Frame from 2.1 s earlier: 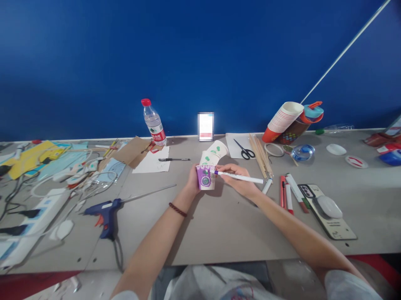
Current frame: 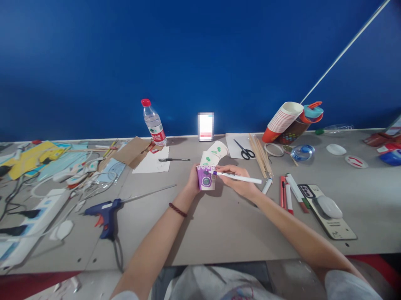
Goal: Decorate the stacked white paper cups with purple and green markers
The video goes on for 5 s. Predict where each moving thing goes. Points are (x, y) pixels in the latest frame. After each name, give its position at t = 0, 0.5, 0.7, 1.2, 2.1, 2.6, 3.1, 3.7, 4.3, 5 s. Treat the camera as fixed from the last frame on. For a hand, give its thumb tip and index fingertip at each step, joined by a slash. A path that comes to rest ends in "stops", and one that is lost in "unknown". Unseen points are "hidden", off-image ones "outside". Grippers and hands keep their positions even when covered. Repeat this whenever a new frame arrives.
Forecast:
left hand: (203, 164)/(211, 163) (203, 165)/(212, 163) (203, 164)/(211, 163) (199, 160)/(210, 161) (198, 159)/(209, 161) (199, 159)/(209, 161) (199, 159)/(209, 161) (197, 159)/(208, 161) (196, 158)/(207, 161) (194, 155)/(206, 156)
right hand: (219, 177)/(217, 173) (219, 178)/(217, 174) (219, 178)/(217, 175) (221, 175)/(220, 174) (218, 179)/(216, 176) (218, 180)/(216, 178) (219, 179)/(217, 178) (216, 182)/(215, 179) (218, 185)/(217, 184) (217, 182)/(215, 180)

